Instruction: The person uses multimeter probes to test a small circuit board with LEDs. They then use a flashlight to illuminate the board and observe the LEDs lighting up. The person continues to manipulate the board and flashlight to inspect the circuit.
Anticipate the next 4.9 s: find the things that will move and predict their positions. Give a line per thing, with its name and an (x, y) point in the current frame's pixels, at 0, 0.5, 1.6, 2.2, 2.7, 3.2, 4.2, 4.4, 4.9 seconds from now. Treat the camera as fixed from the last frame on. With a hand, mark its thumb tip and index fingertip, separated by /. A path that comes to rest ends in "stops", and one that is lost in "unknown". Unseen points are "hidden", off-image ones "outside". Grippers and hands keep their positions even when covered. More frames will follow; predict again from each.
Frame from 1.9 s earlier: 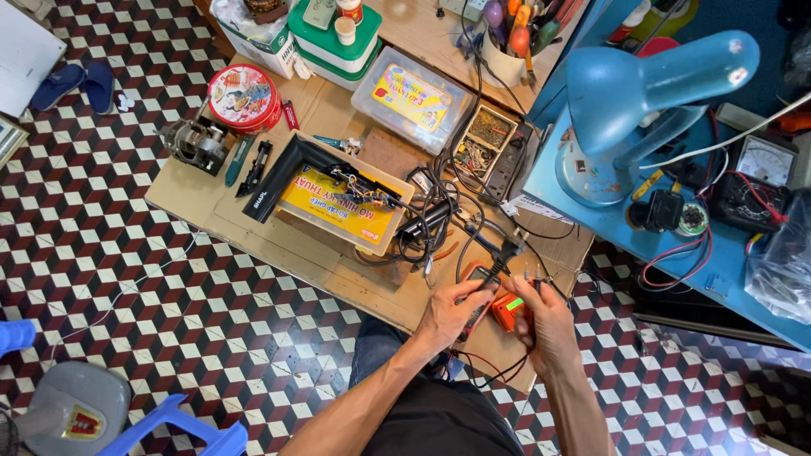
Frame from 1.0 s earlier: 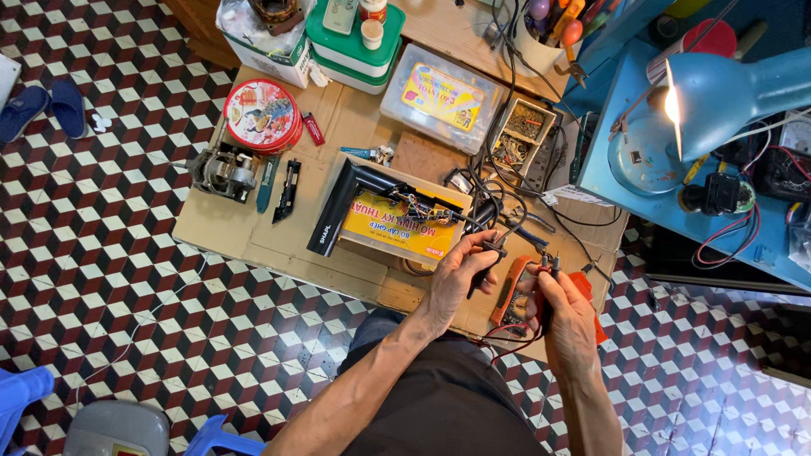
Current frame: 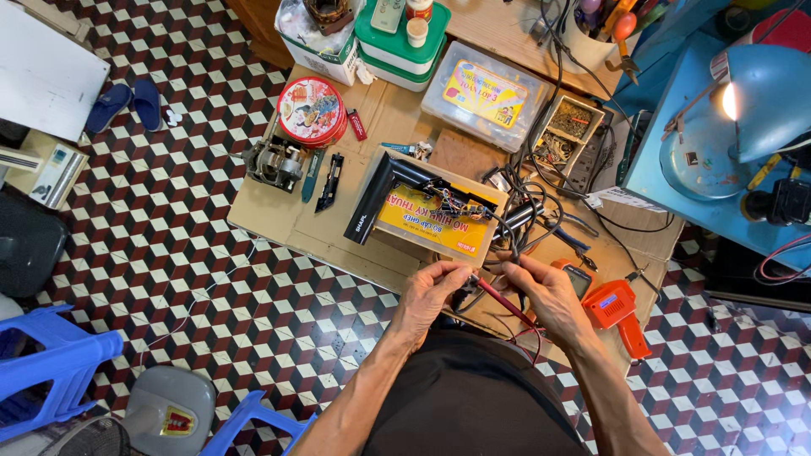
red multimeter probe: (499, 298) (488, 281) (474, 275) (470, 271) (470, 270) (465, 268) (472, 269) (471, 266) (468, 273)
black multimeter probe: (513, 253) (489, 231) (473, 229) (472, 231) (470, 232) (479, 243) (499, 266) (499, 270) (494, 282)
black power plug with cord: (465, 289) (452, 281) (450, 285) (447, 279) (447, 278) (450, 280) (460, 282) stops
left hand: (463, 272)/(472, 271) (448, 261)/(456, 260) (441, 267)/(448, 268) (440, 263)/(444, 267) (437, 262)/(442, 265) (441, 264)/(448, 268) (453, 260)/(460, 262) (451, 257)/(457, 259) (451, 263)/(463, 264)
right hand: (511, 265)/(498, 254) (485, 239)/(482, 219) (461, 232)/(456, 214) (465, 233)/(457, 217) (466, 234)/(456, 218) (466, 230)/(460, 216) (485, 276)/(487, 260) (488, 278)/(485, 267) (477, 287)/(470, 268)

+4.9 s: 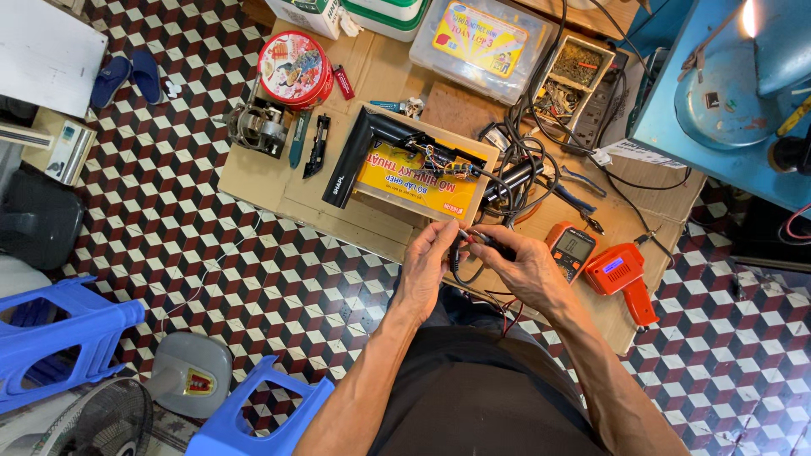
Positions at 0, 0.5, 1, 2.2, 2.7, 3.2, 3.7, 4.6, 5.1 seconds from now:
red multimeter probe: (468, 237) (460, 238) (449, 211) (462, 198) (464, 198) (461, 194) (457, 196) (464, 201) (478, 210)
black multimeter probe: (495, 246) (505, 186) (515, 177) hidden hidden (510, 180) (511, 172) (509, 199) (517, 201)
small blue circuit board: (451, 165) (451, 165) (451, 165) (442, 186) (443, 185) (459, 176) (442, 167) (482, 178) (482, 178)
black L-shaped appliance body: (365, 137) (365, 137) (365, 137) (365, 137) (365, 137) (365, 137) (365, 137) (389, 148) (397, 154)
black power plug with cord: (456, 250) (426, 240) (416, 209) (429, 195) (431, 189) (426, 192) (421, 191) (429, 200) (438, 210)
left hand: (449, 226)/(462, 228) (416, 218)/(429, 216) (405, 190)/(420, 187) (417, 180)/(429, 181) (419, 176)/(430, 178) (413, 171)/(423, 173) (411, 170)/(422, 174) (427, 179)/(438, 183) (435, 186)/(446, 188)
right hand: (476, 251)/(470, 231) (490, 192)/(504, 178) (500, 181)/(509, 170) (492, 206)/(491, 188) (488, 206)/(489, 185) (497, 178)/(504, 169) (494, 165)/(497, 179) (483, 205)/(492, 211) (486, 208)/(494, 220)

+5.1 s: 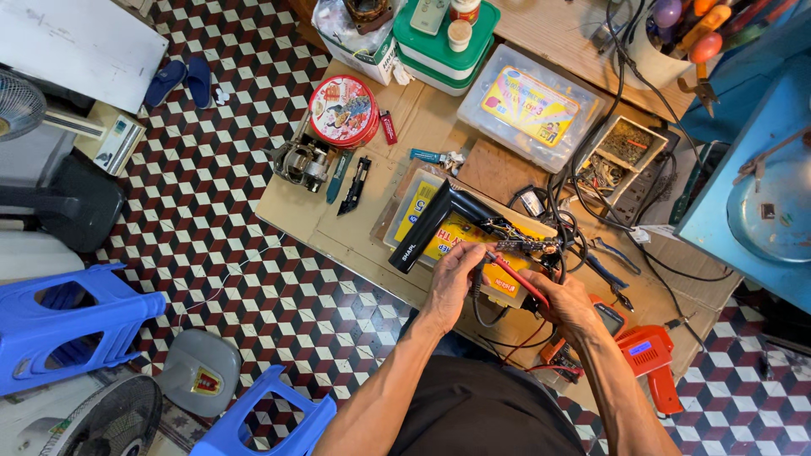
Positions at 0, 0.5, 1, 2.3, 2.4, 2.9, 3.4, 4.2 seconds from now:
red multimeter probe: (518, 279) (527, 277) (526, 276) (511, 267) (508, 266) (510, 268) (531, 268) (544, 272)
black multimeter probe: (559, 270) (606, 279) (614, 271) (618, 263) (615, 262) (614, 257) (609, 265) (600, 269)
small blue circuit board: (523, 246) (523, 246) (523, 246) (518, 228) (513, 226) (514, 223) (533, 231) (543, 242)
black power plug with cord: (478, 271) (490, 272) (486, 271) (476, 248) (473, 248) (477, 247) (489, 253) (503, 263)
left hand: (478, 248)/(489, 250) (494, 249)/(503, 250) (493, 246)/(500, 249) (478, 227)/(482, 231) (476, 227)/(479, 231) (479, 226)/(483, 230) (496, 229)/(503, 232) (510, 246)/(516, 243)
right hand: (525, 271)/(532, 284) (588, 275)/(586, 270) (588, 270)/(583, 270) (596, 261)/(582, 257) (592, 260)/(579, 259) (593, 255)/(583, 253) (590, 262)/(579, 256) (592, 266)/(594, 251)

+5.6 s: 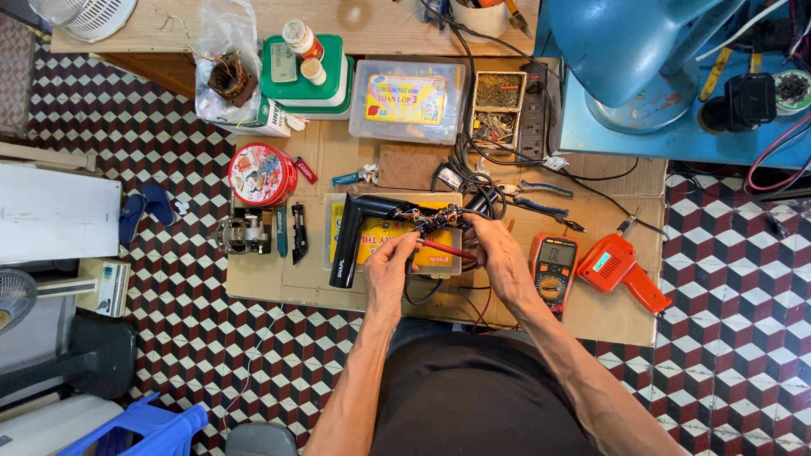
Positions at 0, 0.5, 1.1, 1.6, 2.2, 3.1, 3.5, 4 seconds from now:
black multimeter probe: (471, 224) (472, 215) (470, 214) (470, 215) (472, 215) (484, 204) stops
right hand: (477, 228)/(465, 220) (478, 216)/(467, 207) (469, 221)/(461, 206) (469, 221)/(460, 206) (470, 219)/(460, 207) (467, 209)/(462, 207) stops

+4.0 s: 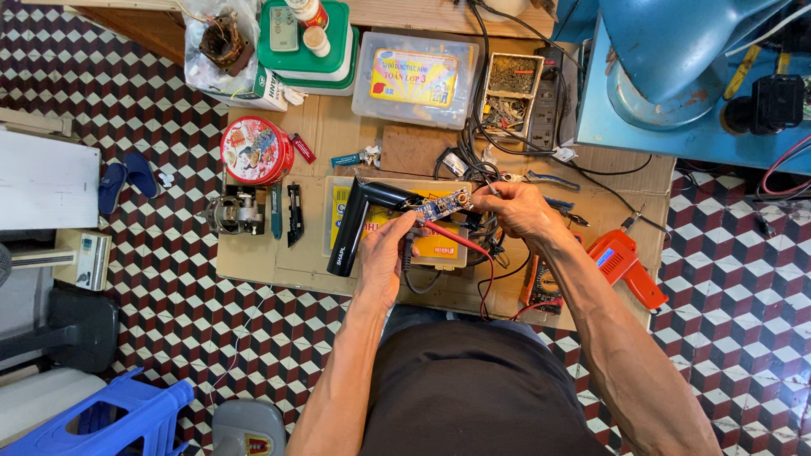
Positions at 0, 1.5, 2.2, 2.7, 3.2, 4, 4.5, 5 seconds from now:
red multimeter probe: (454, 237) (453, 236) (434, 237) (495, 236) (541, 236) (536, 241) stops
black multimeter probe: (493, 193) (492, 193) (502, 241) (510, 279) (535, 257) hidden hidden hidden
black power plug with cord: (408, 243) (410, 243) (411, 251) (480, 257) (521, 233) hidden hidden hidden
clear plastic case with yellow label: (397, 222) (397, 222) (397, 222) (397, 222) (397, 222) (411, 236) (404, 243) (411, 236)
left hand: (408, 216)/(418, 218) (409, 216)/(418, 218) (405, 227)/(416, 226) (469, 235)/(471, 230) (453, 229)/(451, 195) (449, 208)/(448, 186) (444, 218)/(444, 193) (448, 217)/(447, 192)
right hand: (478, 199)/(475, 205) (478, 201)/(476, 205) (447, 254)/(448, 235) (485, 282)/(481, 286) (534, 244)/(532, 254) (498, 263)/(506, 256) (744, 95)/(768, 69) (740, 63)/(758, 55)

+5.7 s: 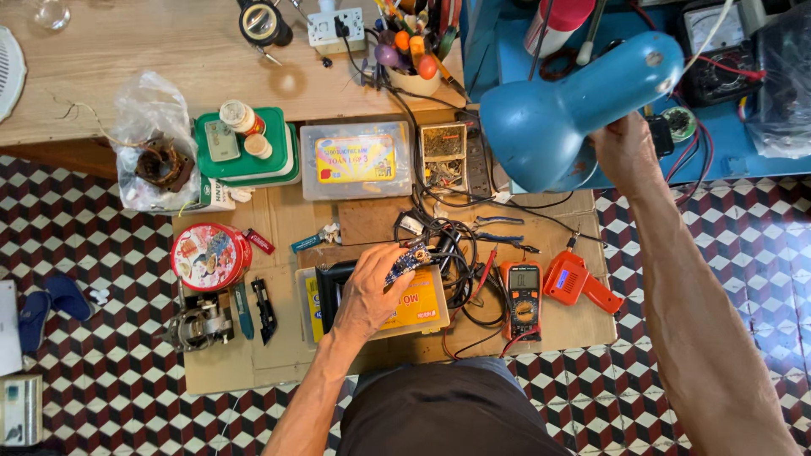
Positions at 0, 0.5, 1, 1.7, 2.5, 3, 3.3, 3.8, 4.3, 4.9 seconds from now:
small blue circuit board: (407, 263) (416, 258) (419, 265) (402, 276) (422, 273) (419, 276) (419, 267) stops
blue desk lamp: (547, 127) (553, 120) (539, 143) stops
black flashlight with gold rim: (658, 136) (658, 136) (658, 136) (658, 136) (655, 159) (650, 193) (584, 277) (522, 251) (503, 236) (505, 242)
left hand: (408, 275)/(401, 251) (416, 272)/(407, 245) (414, 283)/(407, 258) (376, 282)/(373, 278) (397, 286)/(393, 264) (416, 291)/(416, 265) (416, 279)/(420, 255) (426, 273)/(424, 247) stops
right hand: (594, 121)/(590, 118) (588, 117)/(589, 111) (544, 226)/(557, 203) (422, 291)/(431, 260) (629, 165)/(672, 143) (640, 190)/(660, 177) (596, 278)/(586, 262) (518, 266)/(528, 253) (484, 276)/(510, 251) (480, 285)/(508, 256)

